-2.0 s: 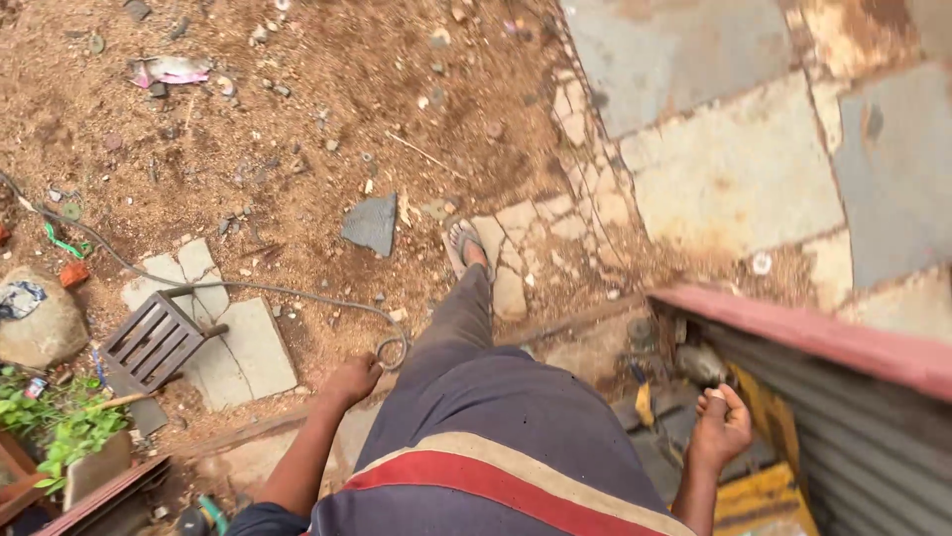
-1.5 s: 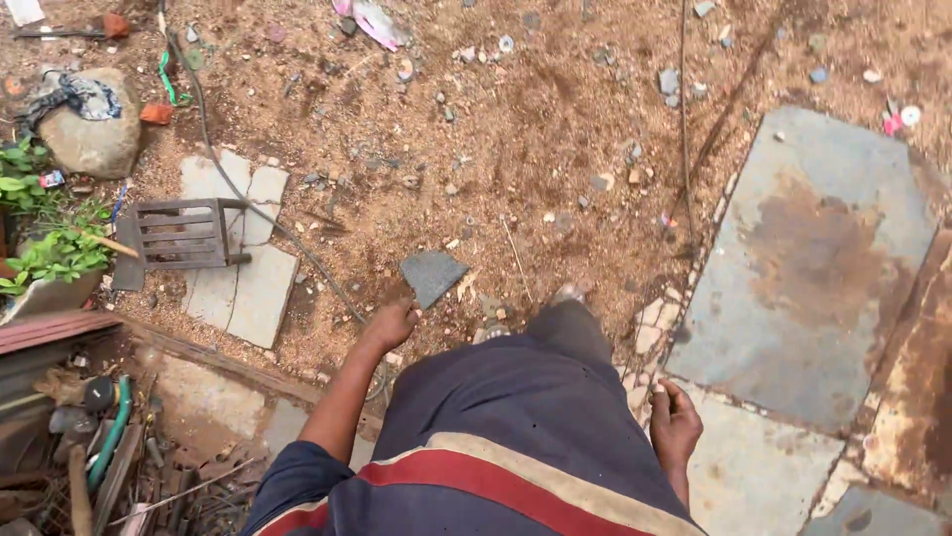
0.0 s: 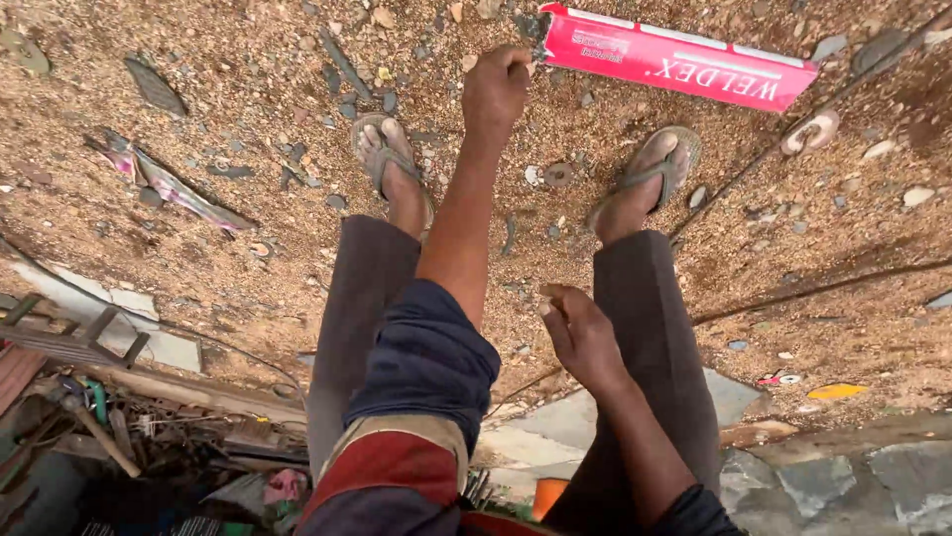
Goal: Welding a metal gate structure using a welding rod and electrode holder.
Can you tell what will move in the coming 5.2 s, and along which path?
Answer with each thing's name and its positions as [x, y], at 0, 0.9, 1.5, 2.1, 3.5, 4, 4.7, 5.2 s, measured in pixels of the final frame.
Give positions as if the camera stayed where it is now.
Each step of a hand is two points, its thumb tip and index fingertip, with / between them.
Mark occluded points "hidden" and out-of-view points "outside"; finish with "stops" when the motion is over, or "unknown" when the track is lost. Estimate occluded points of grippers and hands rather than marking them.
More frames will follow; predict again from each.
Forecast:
welding rod: hidden [412, 23] outside hidden hidden hidden hidden hidden
left hand: [524, 67]/[533, 61] [503, 42]/[513, 16] [99, 108]/[38, 54] unknown
right hand: [547, 299]/[550, 281] [584, 280]/[578, 269] [343, 260]/[359, 178] unknown

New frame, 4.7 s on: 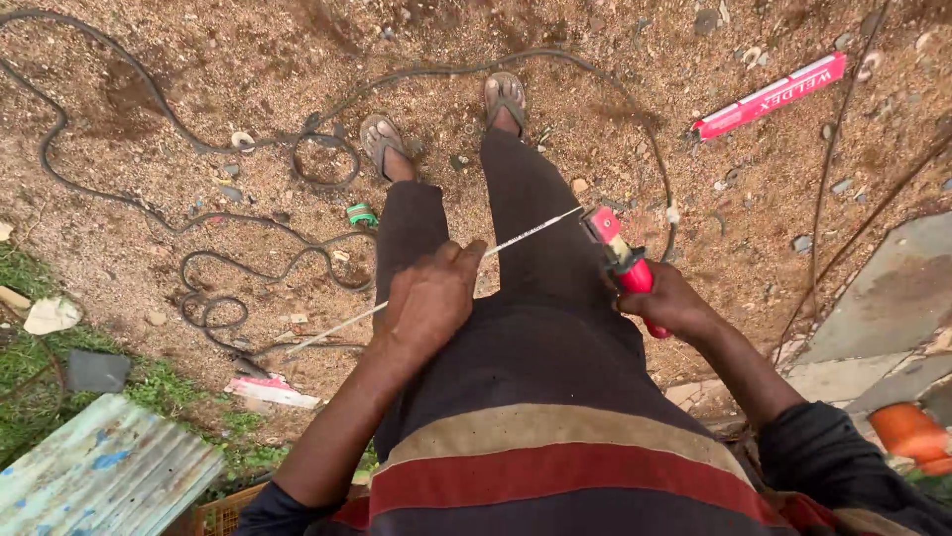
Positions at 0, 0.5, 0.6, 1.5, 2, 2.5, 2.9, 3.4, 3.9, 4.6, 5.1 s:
welding rod: [434, 278] [363, 316] [365, 318] [356, 304] [376, 308] [366, 222] [448, 203] [749, 507] outside outside outside
red electrode holder with cable: [631, 268] [589, 279] [591, 284] [557, 294] [557, 293] [569, 272] [573, 390] outside outside outside outside
left hand: [463, 269]/[479, 246] [429, 300]/[432, 294] [430, 301]/[433, 295] [403, 286]/[405, 284] [419, 294]/[428, 290] [350, 242]/[356, 231] [412, 219]/[337, 185] [789, 529]/[782, 489] outside outside/[684, 531] outside
right hand: [616, 310]/[614, 287] [577, 315]/[586, 291] [576, 320]/[573, 295] [551, 324]/[571, 309] [548, 322]/[561, 303] [541, 303]/[549, 284] [515, 418]/[533, 382] outside/[633, 523] outside outside outside

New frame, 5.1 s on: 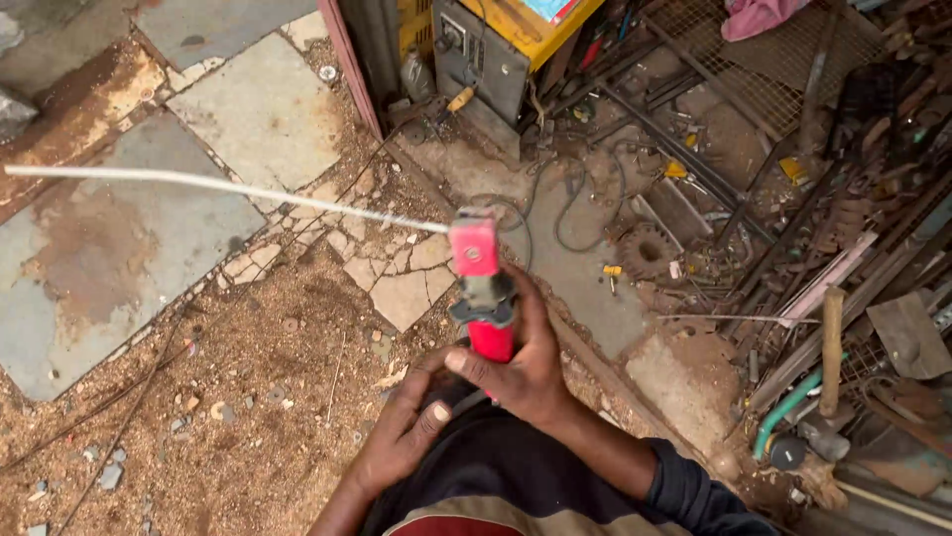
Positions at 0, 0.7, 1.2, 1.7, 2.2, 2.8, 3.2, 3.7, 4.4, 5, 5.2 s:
welding rod: [231, 186] outside [236, 112] [349, 190] [113, 353] outside outside outside outside outside outside
red electrode holder with cable: [483, 298] [378, 46] [386, 124] [404, 128] [262, 192] outside outside outside outside outside outside
dark safety glasses: hidden hidden hidden hidden [281, 124] [7, 454] outside outside outside outside outside
left hand: [460, 413]/[457, 358] [418, 56]/[395, 68] [425, 116]/[405, 130] [455, 101]/[428, 142] [345, 134]/[318, 160] [1, 430]/outside outside outside outside outside outside
right hand: [458, 348]/[496, 261] outside unknown

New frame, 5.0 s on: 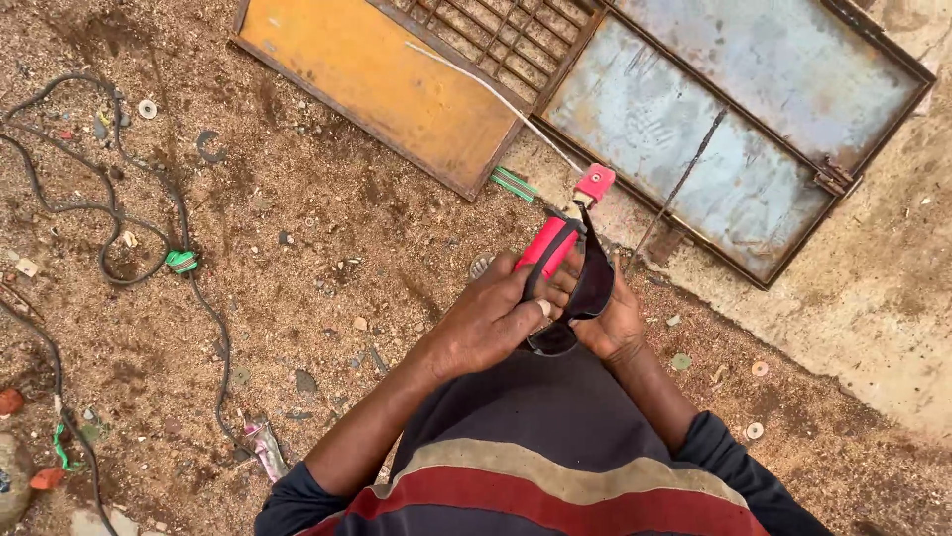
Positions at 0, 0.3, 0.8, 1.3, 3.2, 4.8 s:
welding rod: [498, 95] [555, 28] outside [669, 99] outside hidden
red electrode holder with cable: [564, 228] [623, 133] [757, 73] [738, 131] [799, 56] outside
dark safety glasses: [580, 298] [675, 252] outside hidden hidden hidden
left hand: [542, 308]/[545, 289] [603, 199]/[599, 204] outside unknown
right hand: [623, 257]/[562, 251] [675, 156]/[598, 161] [788, 72]/[745, 79] [737, 121]/[730, 137] [780, 80]/[779, 81] outside

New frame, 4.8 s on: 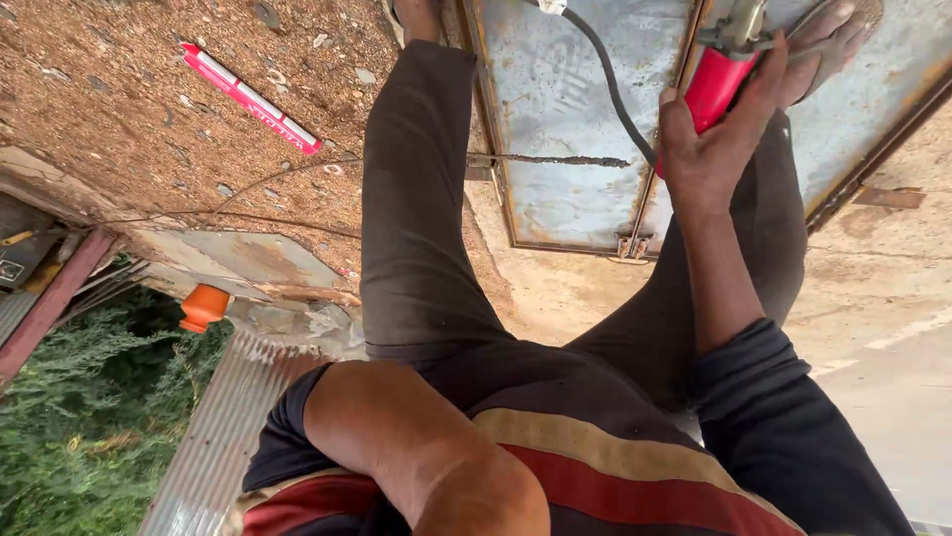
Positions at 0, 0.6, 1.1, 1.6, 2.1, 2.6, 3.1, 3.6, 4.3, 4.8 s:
red electrode holder with cable: [726, 57] [580, 43] [615, 44] [580, 55] [607, 63] outside outside stops
right hand: [675, 105]/[783, 54] [570, 83]/[617, 28] [584, 102]/[648, 32] [587, 102]/[615, 27] [594, 118]/[641, 41] [577, 48]/outside [568, 33]/outside [574, 36]/outside stops

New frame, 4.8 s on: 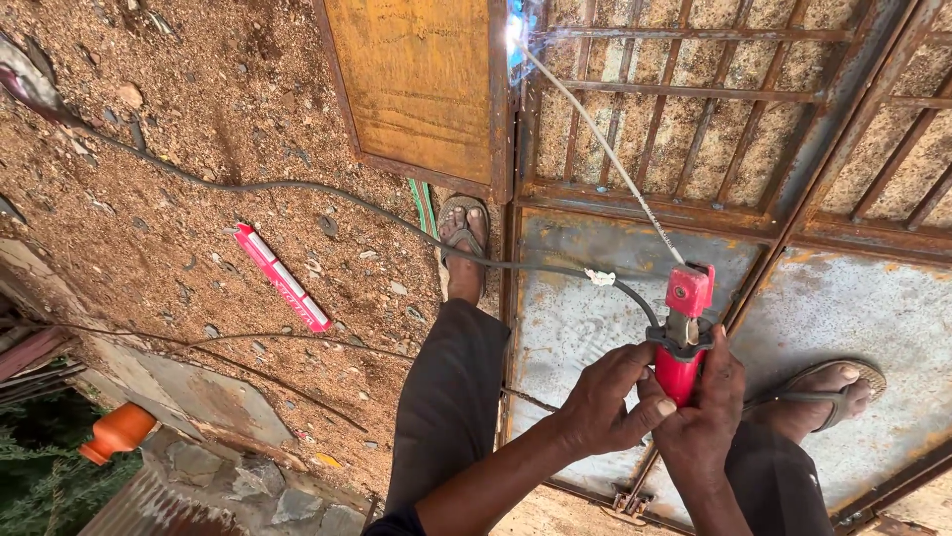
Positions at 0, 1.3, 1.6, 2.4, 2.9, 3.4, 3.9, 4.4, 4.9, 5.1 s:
welding rod: [601, 138] [701, 167] [666, 135] [717, 137] [713, 166] [688, 153] [632, 108] [634, 97] [629, 104] [638, 95]
red electrode holder with cable: [681, 337] [737, 305] [730, 297] [751, 290] [743, 296] [738, 300] [733, 299] [735, 299] [733, 299] [747, 299]
left hand: [672, 406]/[662, 347] [698, 417]/[687, 332] [694, 412]/[683, 328] [702, 406]/[687, 322] [704, 414]/[691, 329] [705, 418]/[689, 330] [700, 413]/[683, 330] [702, 412]/[687, 327] [698, 408]/[687, 327] [704, 413]/[689, 331]
right hand: [646, 373]/[719, 330] [693, 348]/[770, 294] [686, 340]/[767, 282] [698, 341]/[774, 284] [698, 341]/[777, 288] [697, 342]/[772, 282] [694, 341]/[760, 278] [697, 340]/[771, 283] [693, 342]/[764, 277] [706, 344]/[757, 292]

